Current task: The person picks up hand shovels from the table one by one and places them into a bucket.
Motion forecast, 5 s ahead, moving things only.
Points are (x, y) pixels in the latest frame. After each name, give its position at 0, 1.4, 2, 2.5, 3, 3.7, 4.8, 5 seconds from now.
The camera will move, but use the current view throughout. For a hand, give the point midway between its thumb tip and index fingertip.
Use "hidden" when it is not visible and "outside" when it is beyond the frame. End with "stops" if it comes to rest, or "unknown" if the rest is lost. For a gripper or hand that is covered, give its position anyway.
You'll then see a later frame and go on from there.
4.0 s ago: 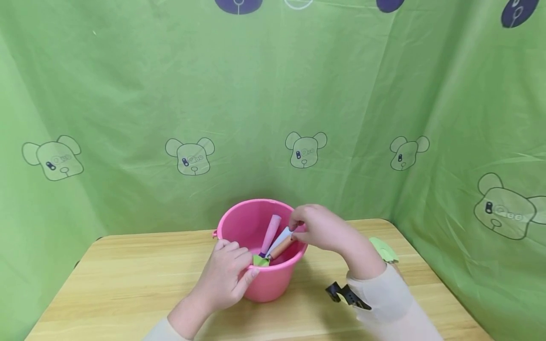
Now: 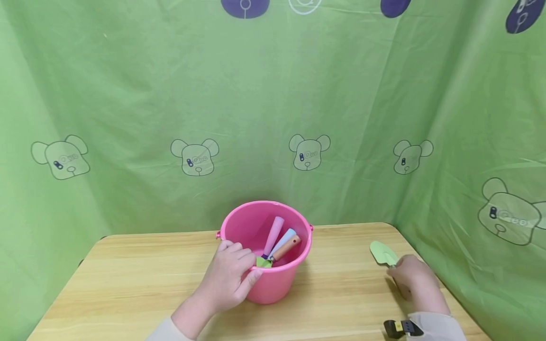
light green hand shovel with wooden handle: (390, 262) (391, 264) (389, 257) (384, 253) (375, 251) (364, 251) (345, 259) (343, 260)
right hand: (405, 268) (407, 275) (406, 263) (402, 258) (398, 256) (386, 251) (366, 255) (363, 255)

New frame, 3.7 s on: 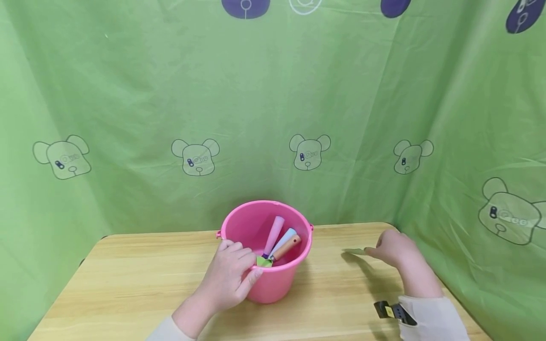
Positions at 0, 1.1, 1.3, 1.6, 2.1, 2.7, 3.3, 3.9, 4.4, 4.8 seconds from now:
light green hand shovel with wooden handle: (364, 251) (345, 259) (343, 260) (342, 261) (340, 264) (337, 268) (334, 270) (334, 269) (339, 262) (342, 253)
right hand: (386, 251) (366, 254) (364, 255) (361, 257) (358, 258) (353, 262) (352, 263) (351, 263) (356, 259) (362, 250)

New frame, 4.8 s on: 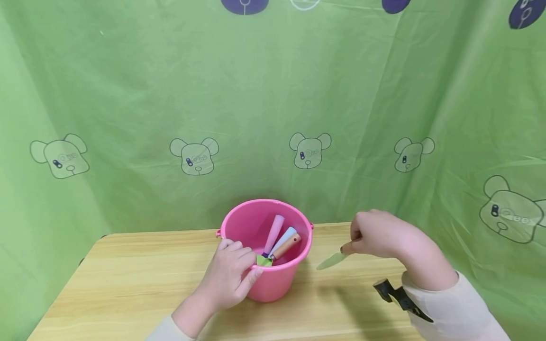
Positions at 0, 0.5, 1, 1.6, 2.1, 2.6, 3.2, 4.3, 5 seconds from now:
light green hand shovel with wooden handle: (343, 252) (347, 242) (354, 229) (353, 216) (339, 213) (322, 216) (311, 219) (289, 229) (280, 235)
right hand: (363, 250) (367, 243) (376, 233) (377, 217) (363, 215) (348, 216) (338, 221) (312, 228) (302, 233)

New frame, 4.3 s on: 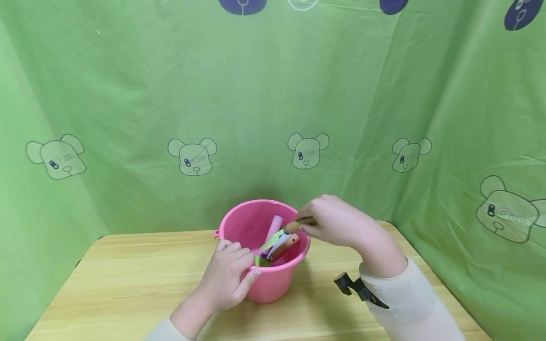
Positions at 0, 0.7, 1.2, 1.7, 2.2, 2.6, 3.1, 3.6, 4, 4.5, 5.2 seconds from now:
light green hand shovel with wooden handle: (288, 229) (278, 235) (274, 238) (269, 243) (268, 245) (267, 244) (267, 245) (266, 246) (265, 251) (265, 254) (267, 260)
right hand: (311, 229) (300, 233) (296, 236) (290, 241) (291, 242) (289, 240) (289, 240) (286, 243) (279, 251) (280, 253) (283, 257)

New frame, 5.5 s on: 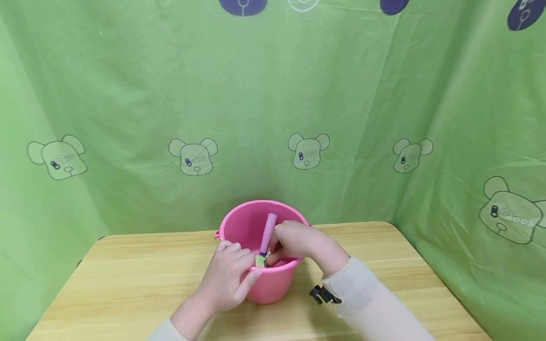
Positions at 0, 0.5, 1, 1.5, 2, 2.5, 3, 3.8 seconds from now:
right hand: (285, 259) (288, 260) (288, 260) (289, 259) (297, 248) (300, 251) (294, 256) unknown

